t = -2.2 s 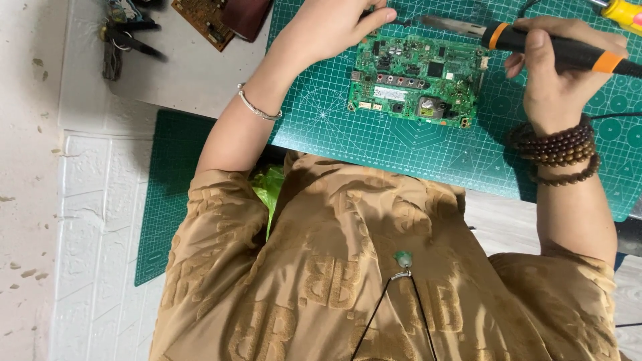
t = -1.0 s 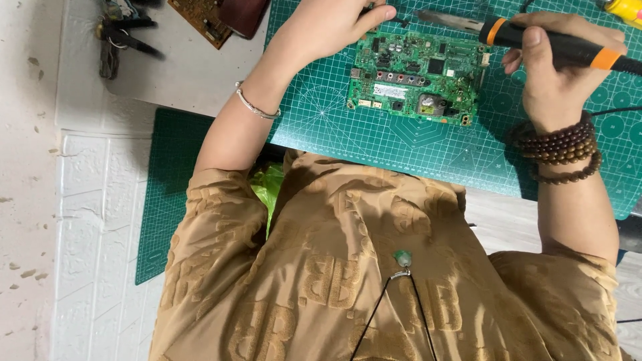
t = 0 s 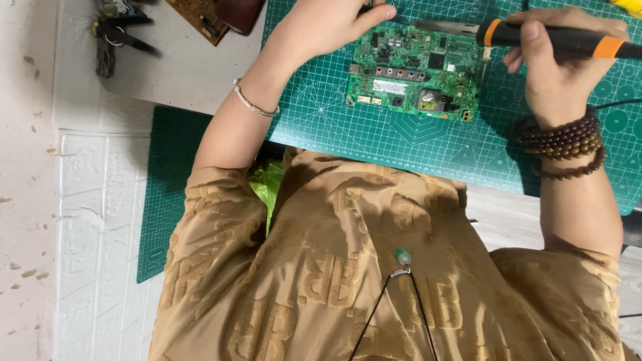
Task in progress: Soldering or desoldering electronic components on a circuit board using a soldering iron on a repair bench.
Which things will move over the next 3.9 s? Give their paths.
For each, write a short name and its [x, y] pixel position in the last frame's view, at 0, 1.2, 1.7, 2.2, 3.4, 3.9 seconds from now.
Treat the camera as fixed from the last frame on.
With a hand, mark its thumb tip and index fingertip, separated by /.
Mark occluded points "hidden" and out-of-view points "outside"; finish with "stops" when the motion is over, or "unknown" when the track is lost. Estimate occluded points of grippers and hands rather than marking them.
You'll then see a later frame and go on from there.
left hand: [389, 13]/[377, 13] [391, 26]/[380, 21] [391, 24]/[383, 19] [391, 26]/[382, 23] [390, 27]/[380, 25] [389, 32]/[382, 23]
right hand: [527, 27]/[514, 25] [533, 24]/[522, 25] [534, 24]/[528, 25] [533, 23]/[528, 25] [531, 28]/[524, 30] [527, 26]/[519, 31]

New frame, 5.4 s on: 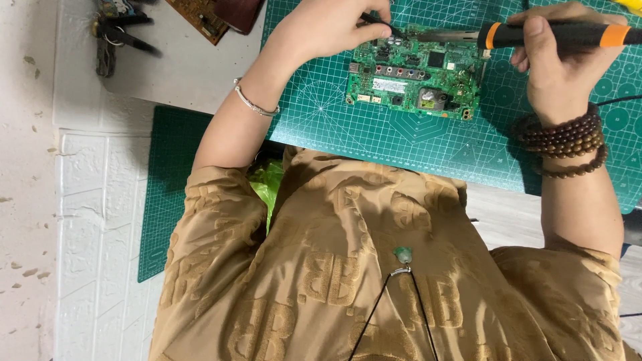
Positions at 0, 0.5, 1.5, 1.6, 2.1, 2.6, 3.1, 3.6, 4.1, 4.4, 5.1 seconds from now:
black and orange soldering iron: [513, 35] [515, 34] [515, 36] [511, 37] [516, 36] [516, 36] [517, 34] [519, 34] [520, 31] [527, 29] [532, 27]
right hand: [530, 20]/[522, 24] [533, 21]/[525, 23] [538, 22]/[530, 25] [531, 26]/[524, 30] [535, 23]/[531, 28] [536, 20]/[528, 21] [537, 18]/[526, 21] [536, 17]/[524, 19] [543, 15]/[528, 15] [551, 16]/[543, 15] [559, 13]/[543, 12]

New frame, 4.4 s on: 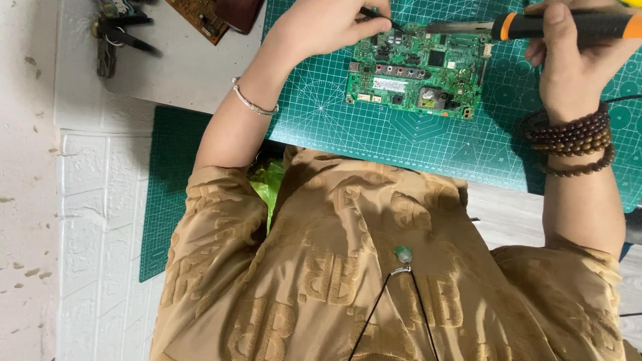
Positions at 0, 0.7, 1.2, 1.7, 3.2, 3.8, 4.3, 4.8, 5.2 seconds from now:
right hand: [553, 13]/[544, 13] [560, 10]/[544, 10] [554, 6]/[534, 10] [552, 2]/[533, 14] [544, 7]/[528, 19] [550, 4]/outside [546, 3]/[532, 14] [546, 4]/[538, 16] [541, 5]/[532, 19]

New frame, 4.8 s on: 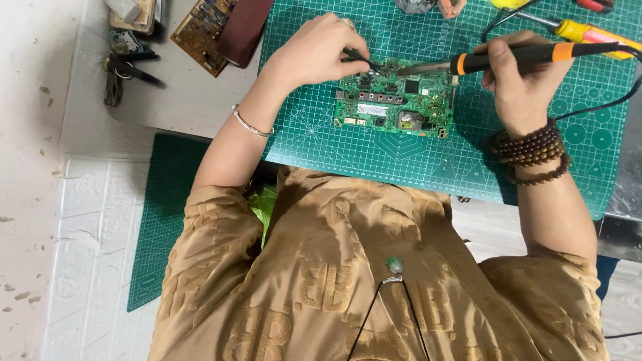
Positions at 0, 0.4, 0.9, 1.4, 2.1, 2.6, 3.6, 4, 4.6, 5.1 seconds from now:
right hand: [495, 43]/[491, 52] [492, 44]/[487, 54] [495, 44]/[490, 52] [500, 43]/[499, 49] [497, 43]/[489, 52] [502, 42]/[497, 49] [501, 47]/[497, 52] [505, 47]/[507, 48] [501, 47]/[498, 50] [502, 45]/[503, 49]

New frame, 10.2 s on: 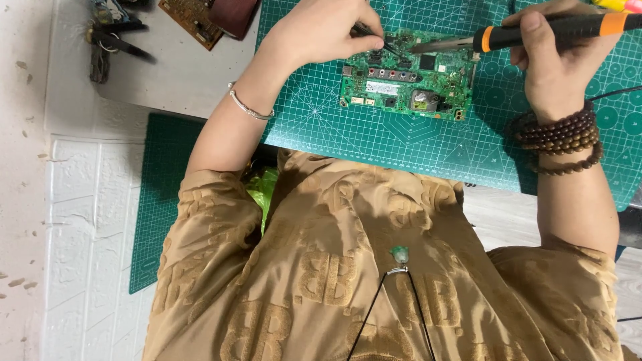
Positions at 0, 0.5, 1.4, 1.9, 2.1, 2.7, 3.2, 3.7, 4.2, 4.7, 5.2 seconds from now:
black and orange soldering iron: [510, 36] [515, 36] [512, 37] [513, 36] [520, 33] [513, 36] [514, 37] [543, 26] [550, 25] [541, 22] [527, 27]
black tweezers: [366, 31] [366, 32] [367, 29] [367, 29] [366, 29] [367, 30] [361, 32] [363, 28] [351, 29] [357, 28] [364, 31]
left hand: [382, 42]/[378, 38] [381, 43]/[377, 38] [385, 41]/[380, 36] [386, 40]/[377, 39] [385, 40]/[378, 38] [389, 40]/[376, 41] [387, 36]/[345, 45] [392, 37]/[375, 36] [378, 38]/[366, 35] [385, 36]/[368, 42] [389, 35]/[359, 48]
right hand: [529, 19]/[523, 23] [537, 17]/[533, 18] [533, 16]/[533, 18] [535, 18]/[527, 20] [543, 15]/[532, 15] [535, 12]/[531, 20] [527, 16]/[517, 26] [535, 6]/[526, 15] [538, 13]/[518, 16] [525, 6]/[515, 17] [540, 3]/[527, 22]

